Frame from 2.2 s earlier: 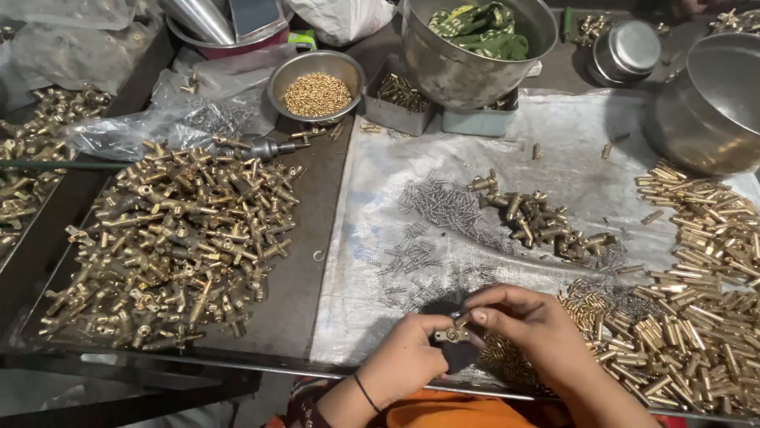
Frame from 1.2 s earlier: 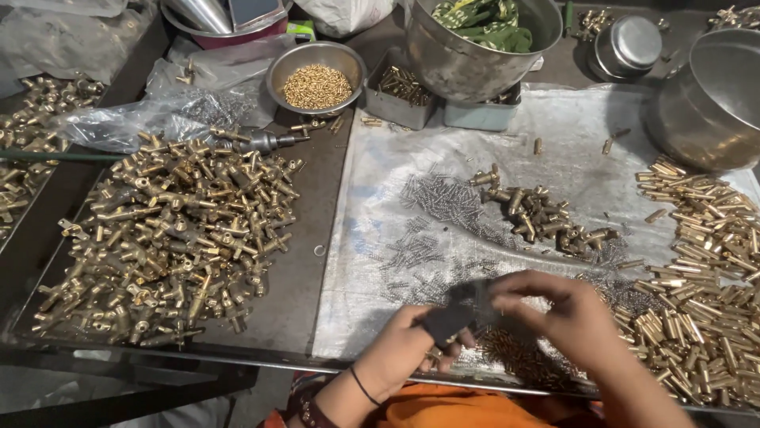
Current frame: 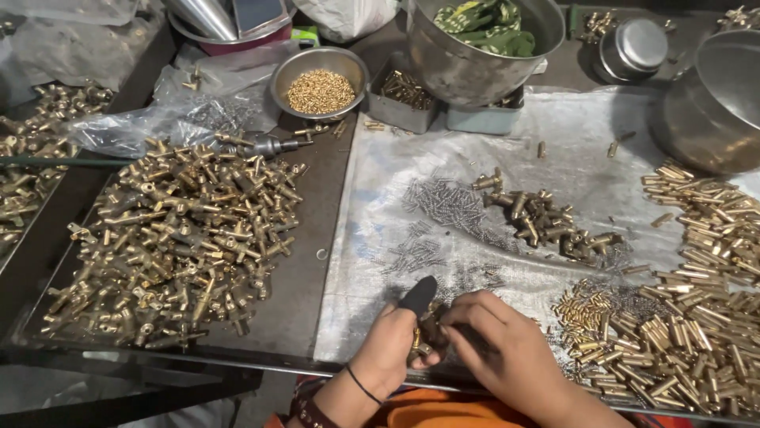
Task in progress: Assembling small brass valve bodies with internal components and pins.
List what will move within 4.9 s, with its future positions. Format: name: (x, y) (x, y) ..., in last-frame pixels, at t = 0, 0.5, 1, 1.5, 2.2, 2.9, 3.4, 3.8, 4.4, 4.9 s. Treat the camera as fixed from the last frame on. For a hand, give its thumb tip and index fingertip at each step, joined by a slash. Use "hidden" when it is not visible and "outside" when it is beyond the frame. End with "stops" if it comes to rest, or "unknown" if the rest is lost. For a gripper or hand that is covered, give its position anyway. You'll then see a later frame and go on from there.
brass valve body: (427, 333) (429, 345) (426, 363) hidden hidden hidden hidden hidden hidden hidden
brass valve body: (577, 245) (577, 245) (573, 243) (441, 330) (442, 329) (443, 328) (447, 327) (453, 333) (452, 340) (433, 337)
left hand: (421, 304)/(438, 316) (436, 300)/(450, 324) (451, 326)/(461, 341) (458, 346)/(466, 337) (441, 358)/(466, 333) (463, 339)/(454, 324) (464, 339)/(474, 337) (460, 349)/(470, 345) (470, 361)/(474, 353) (440, 315)/(454, 332)
right hand: (449, 335)/(450, 321) (451, 339)/(457, 326) (566, 252)/(582, 234) (498, 317)/(493, 298) (502, 324)/(501, 305) (605, 251)/(602, 217) (653, 221)/(660, 214) (476, 326)/(478, 320) (470, 333)/(461, 321) (534, 301)/(532, 287)

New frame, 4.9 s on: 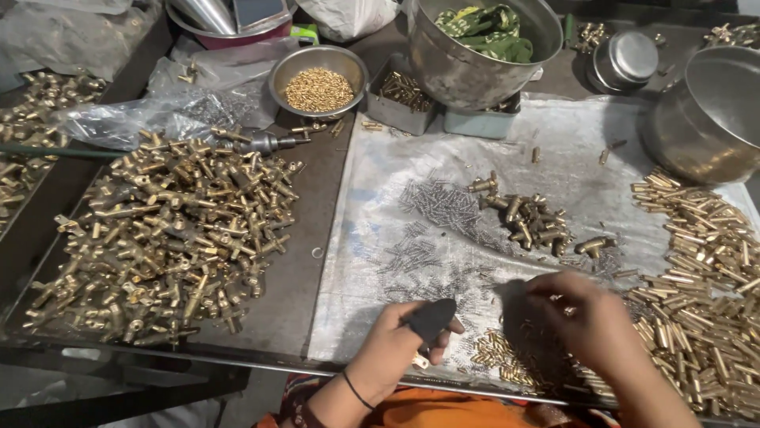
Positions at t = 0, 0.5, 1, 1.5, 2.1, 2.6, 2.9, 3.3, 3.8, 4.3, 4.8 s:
left hand: (441, 313)/(455, 331) (434, 300)/(447, 328) (423, 290)/(441, 320) (427, 292)/(445, 319) (439, 313)/(452, 321) (433, 298)/(445, 320) (430, 300)/(445, 319) (431, 304)/(447, 316) (429, 302)/(443, 315) (428, 290)/(440, 318) (426, 292)/(441, 315)
right hand: (533, 303)/(531, 289) (514, 311)/(508, 298) (500, 330)/(502, 312) (502, 330)/(505, 312) (459, 334)/(459, 317) (452, 334)/(452, 318) stops

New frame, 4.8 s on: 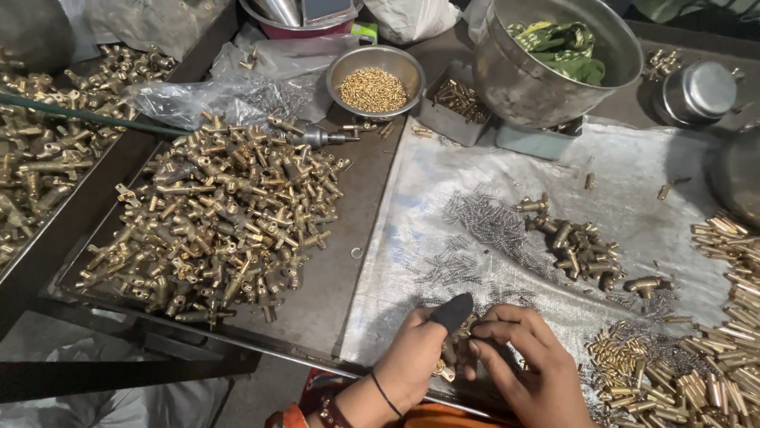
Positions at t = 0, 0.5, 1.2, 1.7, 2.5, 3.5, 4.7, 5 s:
brass valve body: hidden hidden hidden hidden hidden (608, 266) (470, 331) (514, 340)
left hand: (460, 304)/(472, 329) (466, 320)/(480, 331) (469, 314)/(482, 343) (472, 314)/(483, 342) (459, 307)/(479, 338) (294, 275)/(291, 241) (494, 346)/(481, 346) (518, 360)/(520, 334)
right hand: (478, 350)/(482, 334) (480, 353)/(484, 337) (578, 286)/(592, 255) (578, 287)/(591, 256) (578, 287)/(592, 254) (594, 279)/(619, 251) (623, 279)/(614, 262) (577, 325)/(577, 310)

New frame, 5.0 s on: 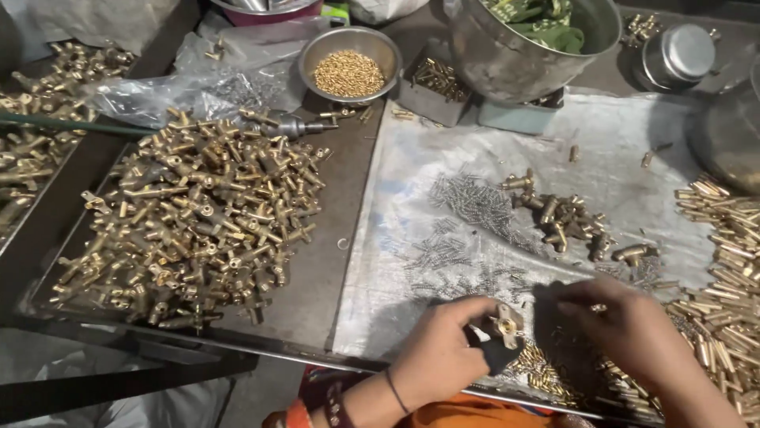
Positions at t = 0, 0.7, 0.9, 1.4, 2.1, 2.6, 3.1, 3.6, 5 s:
brass valve body: (505, 325) (501, 335) (507, 346) (499, 335) (491, 335) (482, 321) (488, 324) (497, 340) (499, 364)
left hand: (509, 344)/(510, 317) (515, 364)/(522, 354) (510, 371)/(526, 359) (499, 364)/(523, 347) (501, 361)/(515, 348) (495, 340)/(507, 335) (498, 342)/(515, 334) (500, 365)/(517, 349) (513, 346)/(515, 366)
right hand: (567, 305)/(567, 290) (498, 278)/(501, 262) (497, 275)/(499, 264) (507, 283)/(497, 267) (515, 348)/(516, 333) (698, 312)/(701, 290) (728, 264)/(733, 266) (541, 335)/(526, 325) (519, 363)/(506, 348)

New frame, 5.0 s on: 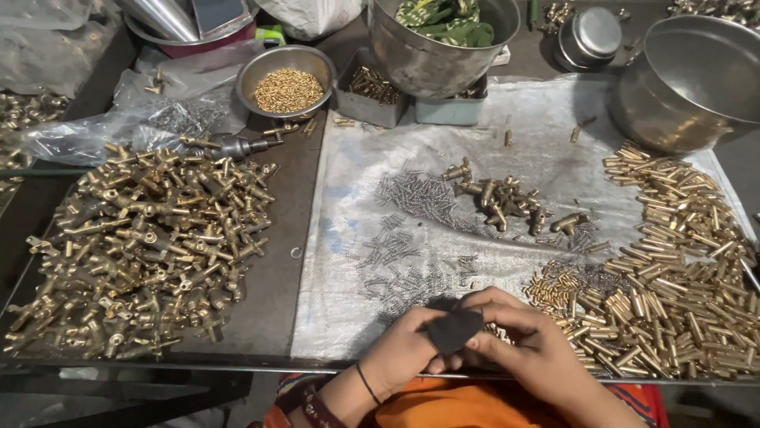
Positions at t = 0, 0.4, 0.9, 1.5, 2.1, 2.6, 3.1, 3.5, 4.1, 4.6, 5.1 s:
brass valve body: (457, 346) (447, 328) (438, 324) (438, 330) (446, 333) hidden hidden hidden hidden hidden hidden
brass valve body: (569, 222) (569, 222) (569, 222) (569, 222) (569, 222) (523, 259) (449, 316) (459, 330) (454, 317) (463, 318) (465, 332)
left hand: (467, 327)/(473, 346) (448, 306)/(463, 329) (439, 287)/(452, 330) (431, 299)/(448, 319) (445, 302)/(460, 329) (456, 319)/(470, 313) (460, 342)/(472, 320) (472, 350)/(477, 341) (462, 343)/(481, 333) (464, 346)/(478, 324) (463, 357)/(484, 341)
right hand: (473, 342)/(461, 330) (539, 307)/(536, 293) (502, 319)/(503, 303) (459, 325)/(453, 311) (481, 309)/(479, 294) (537, 257)/(537, 238) (490, 337)/(485, 305) (477, 330)/(476, 315) (600, 255)/(600, 237) (555, 282)/(548, 263) (486, 318)/(481, 314)

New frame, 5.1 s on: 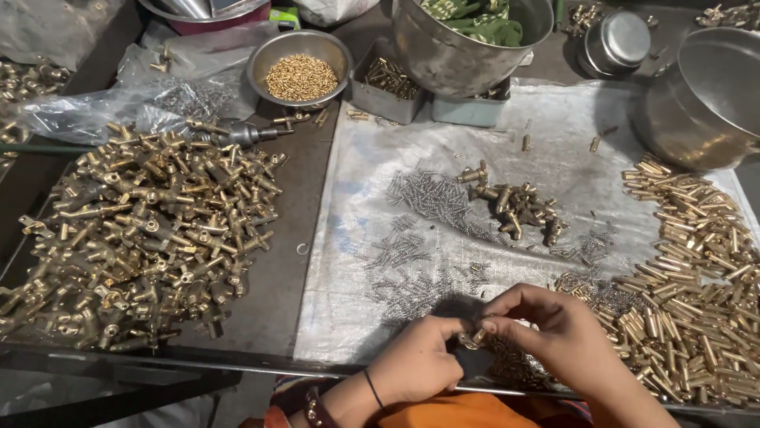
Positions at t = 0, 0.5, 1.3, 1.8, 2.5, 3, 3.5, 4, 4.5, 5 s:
brass valve body: (471, 339) (459, 345) (442, 334) (437, 324) (438, 336) (444, 339) (445, 345) hidden hidden hidden
brass valve body: (553, 229) (553, 229) (553, 229) (553, 229) (553, 229) (553, 229) (542, 239) (463, 313) (466, 336) (464, 329)
left hand: (467, 364)/(489, 348) (470, 320)/(483, 340) (444, 299)/(462, 329) (430, 288)/(450, 315) (442, 295)/(454, 321) (448, 297)/(463, 328) (451, 305)/(468, 317) (469, 339)/(479, 328) (486, 356)/(488, 346) (483, 345)/(487, 341)
right hand: (494, 325)/(488, 321) (529, 305)/(525, 290) (491, 342)/(477, 321) (476, 325)/(475, 309) (459, 332)/(459, 321) (466, 335)/(470, 320) (549, 245)/(547, 231) (519, 326)/(524, 309) (491, 340)/(493, 327) (663, 264)/(667, 246)

